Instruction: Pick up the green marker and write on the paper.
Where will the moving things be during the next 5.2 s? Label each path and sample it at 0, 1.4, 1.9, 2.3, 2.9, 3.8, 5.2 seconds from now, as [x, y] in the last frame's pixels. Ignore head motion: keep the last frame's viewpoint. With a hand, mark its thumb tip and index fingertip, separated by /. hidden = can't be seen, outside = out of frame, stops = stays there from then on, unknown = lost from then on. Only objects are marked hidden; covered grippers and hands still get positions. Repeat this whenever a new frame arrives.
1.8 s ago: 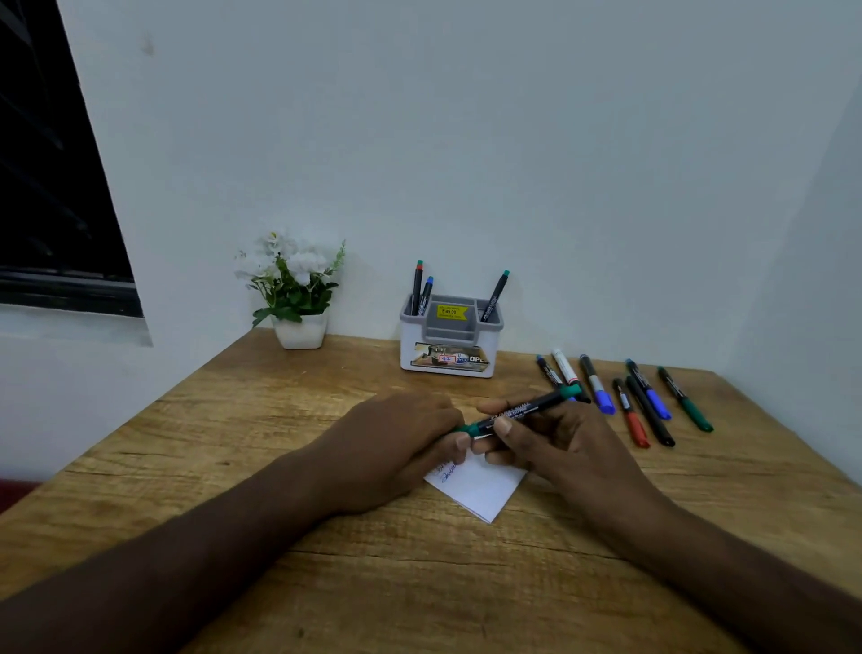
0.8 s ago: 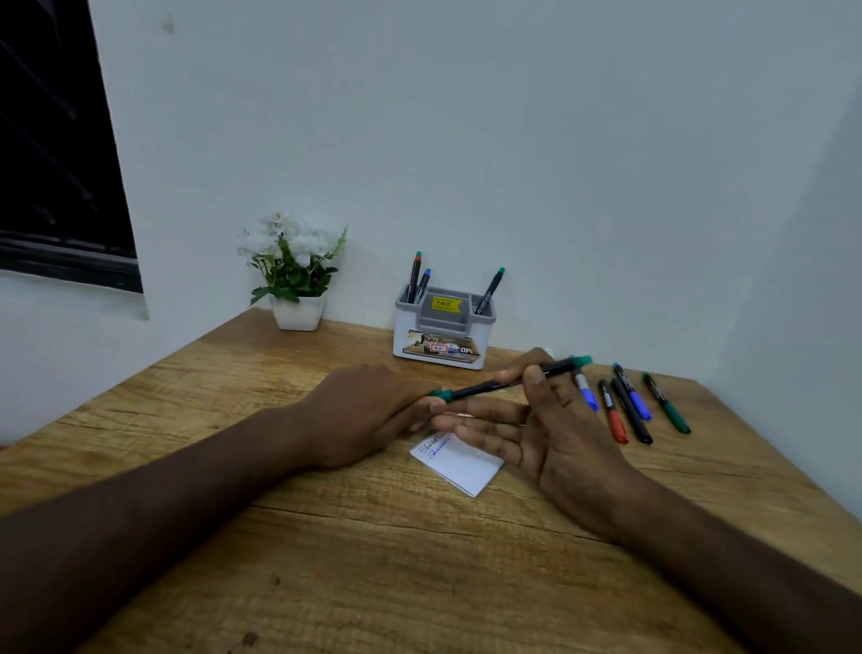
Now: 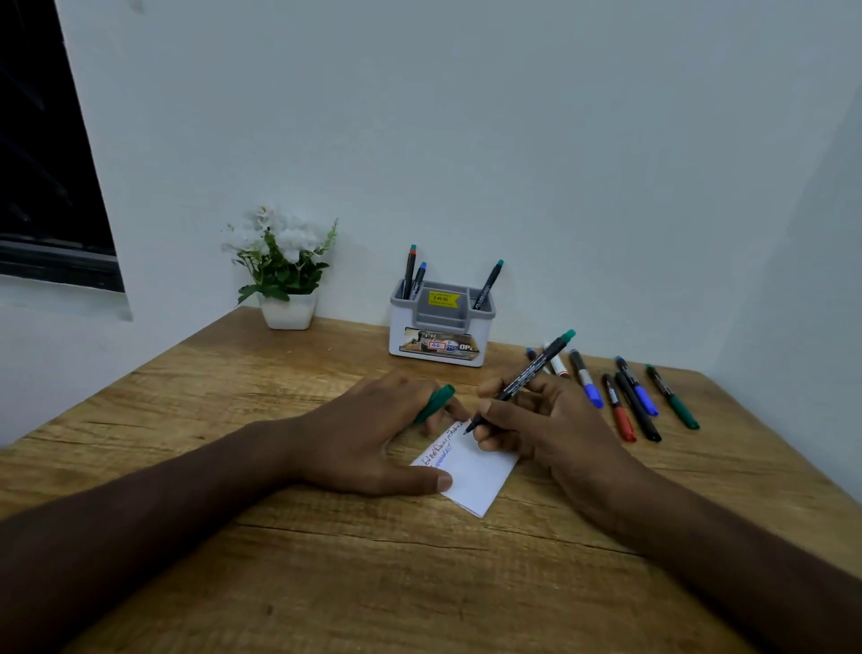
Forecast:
green marker: [523, 379] [533, 417] [530, 414] [532, 413] [529, 412] [530, 409] [535, 398]
folded white paper: [470, 469] [474, 497] stops
left hand: [450, 480]/[439, 425] [441, 491]/[475, 423] [439, 494]/[457, 420] [442, 501]/[469, 421] [437, 494]/[467, 419] [439, 496]/[480, 426] [440, 500]/[463, 421]
right hand: [483, 405]/[480, 392] [473, 447]/[480, 455] [472, 435]/[472, 434] [480, 442]/[486, 448] [480, 441]/[479, 445] [477, 439]/[474, 445] [487, 425]/[484, 431]

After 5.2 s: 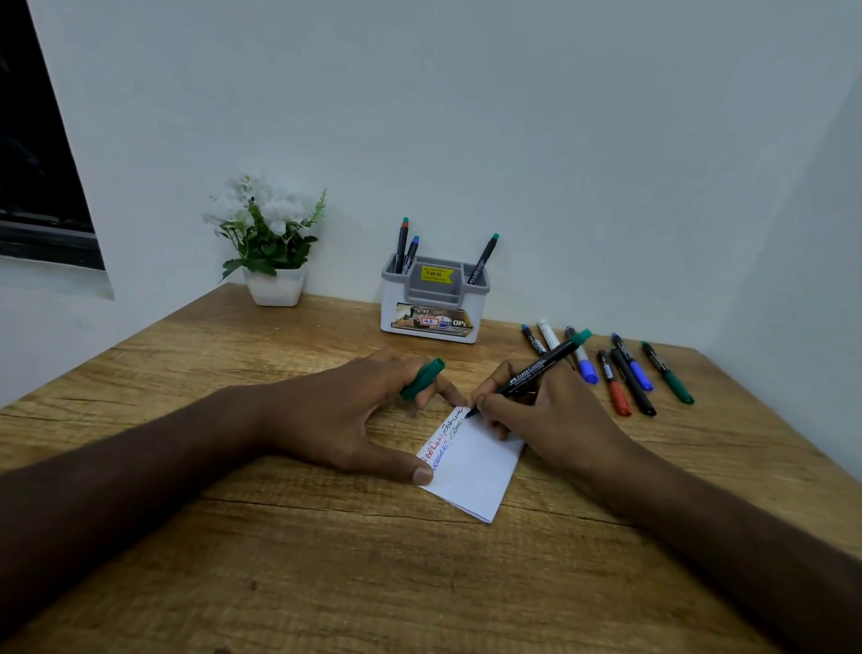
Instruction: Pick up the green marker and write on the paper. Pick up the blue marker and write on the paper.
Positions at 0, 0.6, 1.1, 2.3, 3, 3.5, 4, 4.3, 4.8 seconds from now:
green marker: [531, 372] [542, 365] [538, 360] [514, 363] [515, 369] [421, 284] [474, 233] [474, 258] [481, 272]
green marker cap: [423, 379] [424, 379] [431, 389] [456, 382] [459, 387] [434, 339] hidden hidden hidden
left hand: [432, 474]/[457, 395] [433, 474]/[439, 407] [443, 474]/[452, 420] [457, 387]/[461, 375] [462, 391]/[453, 404] [441, 322]/[438, 315] [477, 264]/[461, 270] [477, 262]/[456, 247] [436, 451]/[463, 402]
right hand: [482, 399]/[478, 405] [491, 385]/[487, 382] [500, 373]/[496, 369] [477, 380]/[458, 374] [477, 370]/[456, 374] [455, 403]/[459, 353] [453, 407]/[448, 394] [454, 409]/[447, 401] [474, 386]/[465, 393]

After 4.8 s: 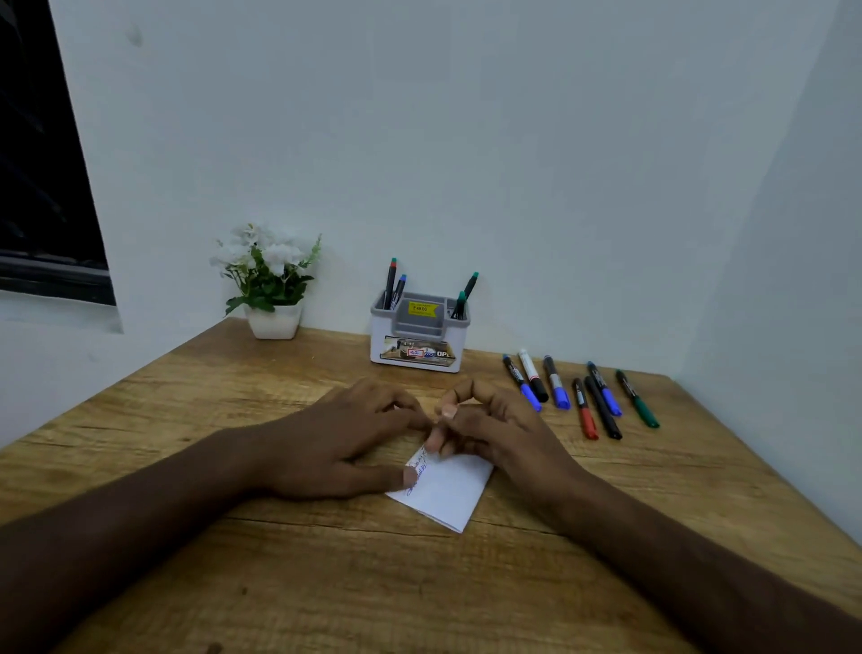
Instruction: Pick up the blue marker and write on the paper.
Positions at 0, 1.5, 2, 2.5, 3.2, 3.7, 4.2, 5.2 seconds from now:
blue marker: [523, 382] [507, 377] [473, 393] [467, 398] [510, 382] [487, 424] [471, 431] [469, 433]
blue marker cap: [532, 398] [514, 435] [423, 414] [414, 416] [398, 406] [387, 406] stops
folded white paper: [443, 488] [431, 466] [419, 476] [419, 476] [433, 470] [427, 479] stops
left hand: [414, 471]/[439, 427] [414, 461]/[443, 406] [428, 414]/[404, 455] [418, 416]/[393, 452] [421, 475]/[406, 440] [395, 455]/[386, 436] [391, 455]/[391, 421] [389, 463]/[393, 425]
right hand: [447, 412]/[439, 418] [498, 385]/[497, 376] [448, 398]/[429, 397] [457, 387]/[427, 395] [465, 401]/[472, 394] [439, 459]/[432, 454] [431, 469]/[420, 465] [416, 474]/[420, 474]

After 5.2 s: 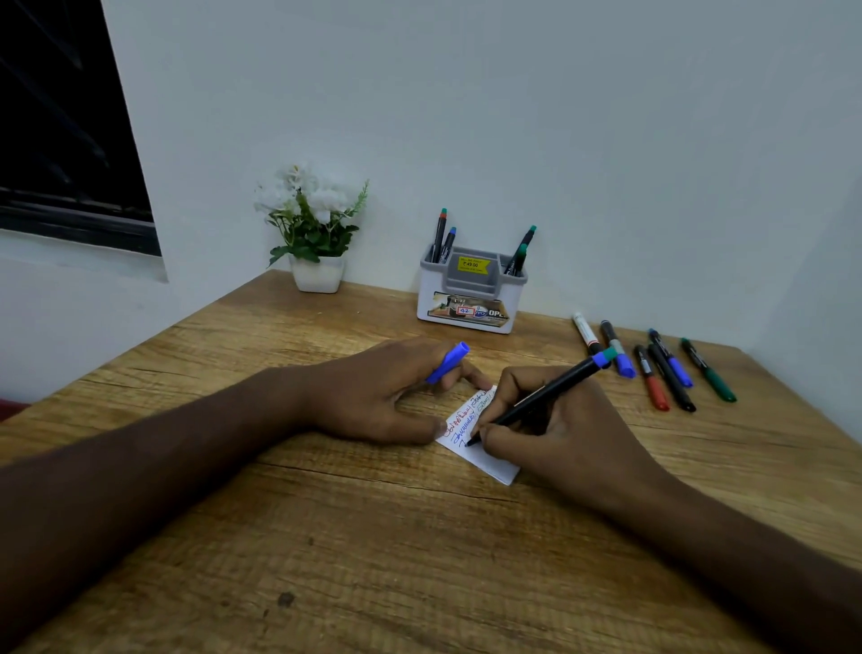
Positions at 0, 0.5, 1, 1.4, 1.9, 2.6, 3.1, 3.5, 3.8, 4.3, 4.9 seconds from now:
blue marker: [544, 395] [546, 389] [545, 386] [547, 382] [550, 381] [553, 380] [590, 360] [568, 360] [539, 371] [521, 362] [528, 282]
blue marker cap: [448, 363] [447, 364] [447, 364] [446, 364] [448, 363] [449, 364] [468, 368] [472, 372] [475, 381] [469, 381] [478, 304]
folded white paper: [480, 442] [480, 440] [480, 438] [479, 438] [482, 439] [484, 438] [493, 434] [493, 434] [493, 434] [493, 434] [500, 429]
left hand: [447, 422]/[447, 383] [449, 421]/[452, 388] [450, 421]/[453, 382] [448, 421]/[454, 382] [451, 422]/[456, 380] [447, 422]/[450, 386] [472, 372]/[482, 394] [476, 372]/[487, 392] [474, 383]/[486, 392] [468, 385]/[478, 388] [467, 430]/[493, 386]
right hand: [480, 435]/[485, 435] [484, 425]/[490, 429] [486, 419]/[490, 424] [487, 414]/[493, 419] [492, 413]/[497, 413] [498, 410]/[499, 408] [533, 363]/[524, 362] [520, 363]/[515, 361] [492, 376]/[490, 368] [505, 358]/[497, 366] [536, 271]/[522, 279]

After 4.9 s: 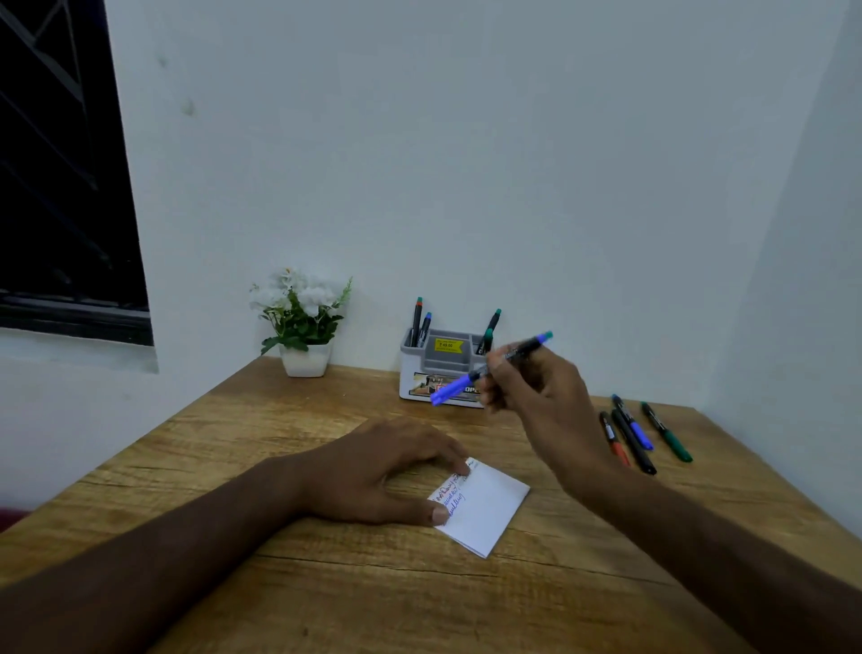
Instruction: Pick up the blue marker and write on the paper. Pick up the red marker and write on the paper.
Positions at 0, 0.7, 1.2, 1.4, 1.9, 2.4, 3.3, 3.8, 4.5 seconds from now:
blue marker: [493, 368] [426, 323] stops
red marker: [614, 441] [614, 441] [614, 441] [614, 441] [614, 441] [614, 441] [555, 419] [499, 422] [480, 436]
red marker cap: [621, 454] [621, 454] [621, 454] [621, 454] [621, 454] [621, 454] [505, 442] [447, 436] [430, 440]
folded white paper: [478, 506] [465, 503] [472, 504] [472, 501] [473, 502] [472, 502] [469, 502] [459, 506] [459, 506]
white marker with black cap: hidden hidden [552, 408] [517, 415] [492, 415] stops
grey marker with blue cap: hidden hidden [574, 397] [549, 412] [506, 414] stops
blue marker: [632, 422] [632, 422] [632, 422] [632, 422] [607, 403] [546, 419] [527, 407] [515, 399] [515, 399]
green marker: [667, 433] [667, 433] [667, 433] [667, 433] [622, 412] [552, 413] [537, 410] [522, 406] [522, 406]
left hand: [448, 509]/[470, 464] [428, 495]/[463, 462] [438, 500]/[466, 466] [438, 500]/[466, 465] [440, 500]/[468, 464] [442, 498]/[468, 460] [455, 471]/[477, 443] [445, 432]/[456, 442] [434, 432]/[469, 406]
right hand: [498, 359]/[488, 365] [446, 298]/[447, 298] [550, 433]/[558, 424] [535, 429]/[532, 407] [581, 424]/[602, 428] [554, 406]/[559, 409] [536, 417]/[549, 426] [471, 415]/[446, 416] [469, 409]/[438, 416]

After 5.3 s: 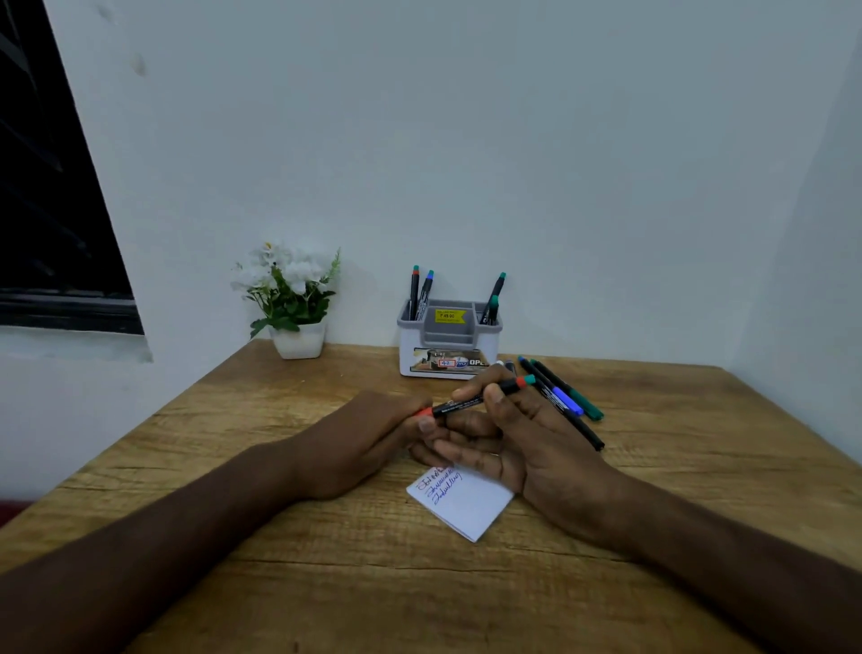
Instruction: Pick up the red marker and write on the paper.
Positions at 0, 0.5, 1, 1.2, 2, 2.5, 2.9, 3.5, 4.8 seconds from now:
red marker: [477, 399] [525, 383] [503, 433] [484, 406] [476, 432] [475, 437] [478, 434] [502, 435] [512, 420]
red marker cap: [424, 414] [420, 412] [422, 440] [413, 441] stops
left hand: [433, 414]/[425, 437] [430, 411]/[440, 440] [455, 495]/[472, 451] [462, 503]/[479, 456] [444, 491]/[476, 438] [439, 496]/[467, 429] stops
right hand: [484, 386]/[449, 398] [576, 319]/[545, 360] [541, 372]/[500, 399] [503, 398]/[492, 388] [479, 449]/[480, 453] [475, 449]/[476, 450] [480, 448]/[481, 451] [483, 443]/[484, 446] [494, 435]/[493, 437]

